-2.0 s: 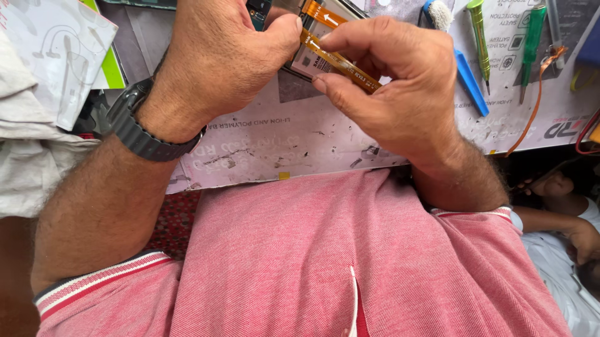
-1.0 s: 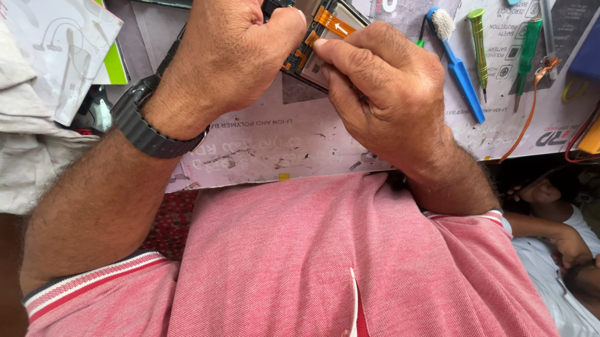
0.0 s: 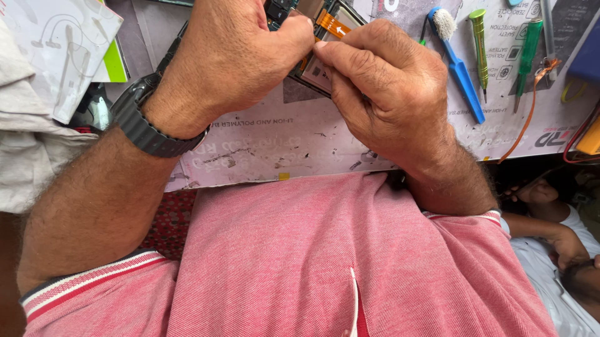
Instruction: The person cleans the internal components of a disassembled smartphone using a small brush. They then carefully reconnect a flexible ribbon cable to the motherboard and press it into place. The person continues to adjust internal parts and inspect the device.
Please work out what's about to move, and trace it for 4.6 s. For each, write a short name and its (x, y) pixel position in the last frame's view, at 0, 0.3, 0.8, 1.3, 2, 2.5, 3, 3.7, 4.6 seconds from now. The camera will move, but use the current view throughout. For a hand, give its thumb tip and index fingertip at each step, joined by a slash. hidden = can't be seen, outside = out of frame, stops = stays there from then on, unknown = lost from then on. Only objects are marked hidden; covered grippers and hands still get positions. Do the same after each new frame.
opened smartphone with exposed battery: (316, 47) (316, 48) (316, 51) (317, 51) (329, 71) (321, 72) (321, 66) stops
orange flexible ribbon cable: (327, 52) (334, 57) (346, 66) (347, 66) (344, 96) (339, 95) stops
left hand: (297, 23)/(275, 38) (302, 27)/(285, 35) (305, 31)/(290, 32) (307, 31)/(299, 26) (308, 58)/(299, 56) (313, 45)/(304, 49) (307, 53)/(301, 49) (295, 36)/(268, 52) (299, 41)/(296, 42)
right hand: (335, 64)/(326, 48) (333, 64)/(327, 48) (337, 66)/(340, 49) unknown

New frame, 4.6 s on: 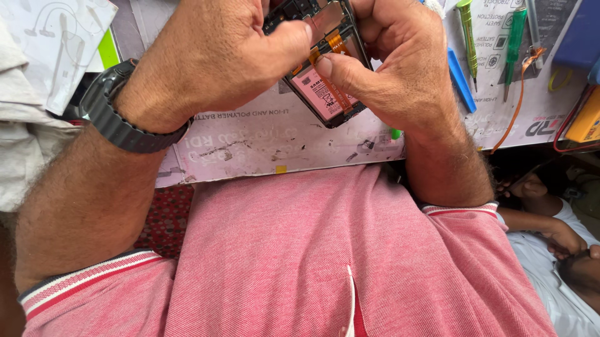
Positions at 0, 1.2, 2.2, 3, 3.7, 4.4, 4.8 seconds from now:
left hand: (296, 29)/(292, 31) (302, 38)/(293, 32) (310, 50)/(302, 34) (310, 45)/(300, 35) (304, 35)/(292, 42) (308, 57)/(302, 45) (309, 58)/(299, 47)
right hand: (320, 63)/(327, 19) (322, 59)/(334, 30) (329, 64)/(328, 31) (328, 59)/(329, 29) (326, 64)/(336, 33) stops

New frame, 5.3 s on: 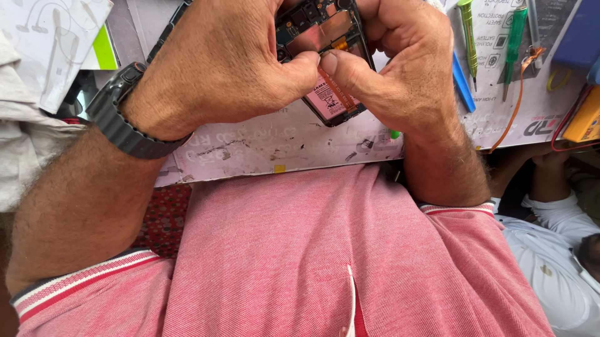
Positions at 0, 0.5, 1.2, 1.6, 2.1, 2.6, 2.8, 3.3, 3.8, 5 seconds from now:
left hand: (314, 55)/(295, 42) (312, 56)/(297, 43) (309, 53)/(303, 41) (312, 55)/(301, 41) (306, 46)/(306, 23) (297, 41)/(301, 21) (297, 42)/(303, 22) (299, 46)/(301, 23) (301, 42)/(304, 24) (295, 39)/(299, 28)
right hand: (329, 61)/(335, 30) (330, 58)/(336, 33) (326, 60)/(333, 32) (322, 55)/(336, 30) (324, 65)/(337, 22) (321, 64)/(331, 11) (320, 63)/(333, 9) (320, 63)/(333, 12) (325, 61)/(335, 15) (324, 55)/(332, 7)

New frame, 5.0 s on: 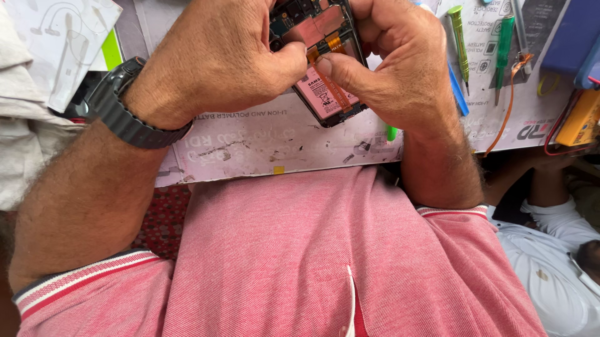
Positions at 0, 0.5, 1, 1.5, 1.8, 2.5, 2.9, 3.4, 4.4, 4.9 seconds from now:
opened smartphone with exposed battery: (318, 56) (317, 55) (328, 61) (323, 51) (325, 34) outside (316, 70) (319, 98) stops
orange flexible ribbon cable: (330, 83) (330, 83) (338, 85) (331, 71) (331, 58) (326, 34) (331, 98) (332, 122) stops
left hand: (294, 47)/(298, 37) (305, 46)/(304, 27) (314, 36)/outside (310, 22)/outside (305, 5)/outside outside (305, 54)/(294, 54) (302, 82)/(303, 81) (309, 80)/(299, 87) (310, 85)/(306, 84)
right hand: (322, 62)/(329, 18) (324, 62)/(331, 24) (328, 59)/(331, 23) (318, 36)/(320, 6) (316, 19)/outside outside (318, 66)/(316, 32) (319, 92)/(323, 73) (322, 89)/(320, 73) (325, 96)/(318, 73)

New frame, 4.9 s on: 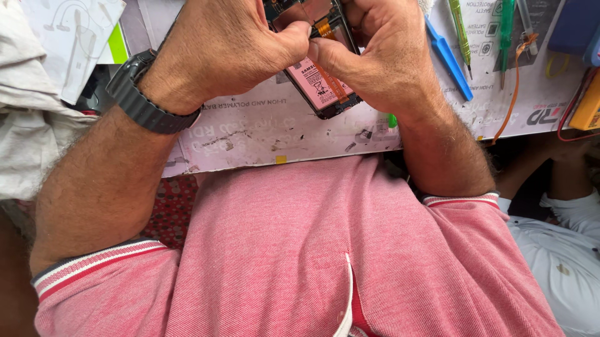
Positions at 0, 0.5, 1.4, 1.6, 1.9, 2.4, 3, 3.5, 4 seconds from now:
opened smartphone with exposed battery: (313, 47) (315, 46) (317, 44) (321, 35) (327, 24) (327, 39) (323, 45) (323, 43) (326, 47)
orange flexible ribbon cable: (327, 72) (329, 72) (327, 63) (329, 52) (338, 53) (334, 62) (331, 60) (330, 49) (332, 60)
left hand: (302, 28)/(298, 29) (301, 25)/(301, 25) (299, 11)/(280, 29) outside/(295, 11) outside outside/(295, 19) outside/(301, 19) unknown
right hand: (321, 46)/(311, 17) (314, 43)/(314, 22) (312, 29)/(322, 25) (317, 14)/(319, 10) (331, 5)/outside (339, 0)/(336, 18) outside/(346, 26) (349, 4)/(339, 9) (338, 4)/(336, 23)

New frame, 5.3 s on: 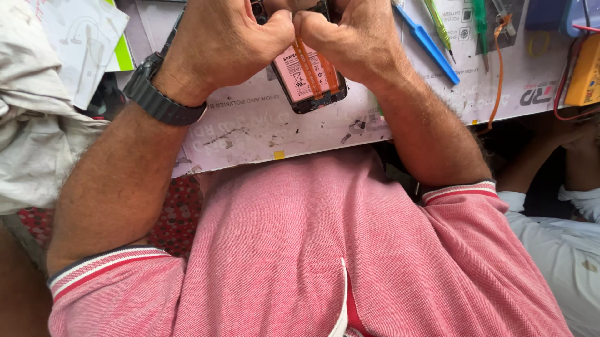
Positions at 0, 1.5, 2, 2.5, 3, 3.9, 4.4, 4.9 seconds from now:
opened smartphone with exposed battery: (302, 49) outside outside outside outside outside outside outside
orange flexible ribbon cable: (306, 64) (294, 19) outside (291, 11) outside outside outside outside
left hand: (280, 16)/(276, 27) outside outside outside outside unknown
right hand: (291, 6)/(289, 13) outside outside outside outside outside outside outside

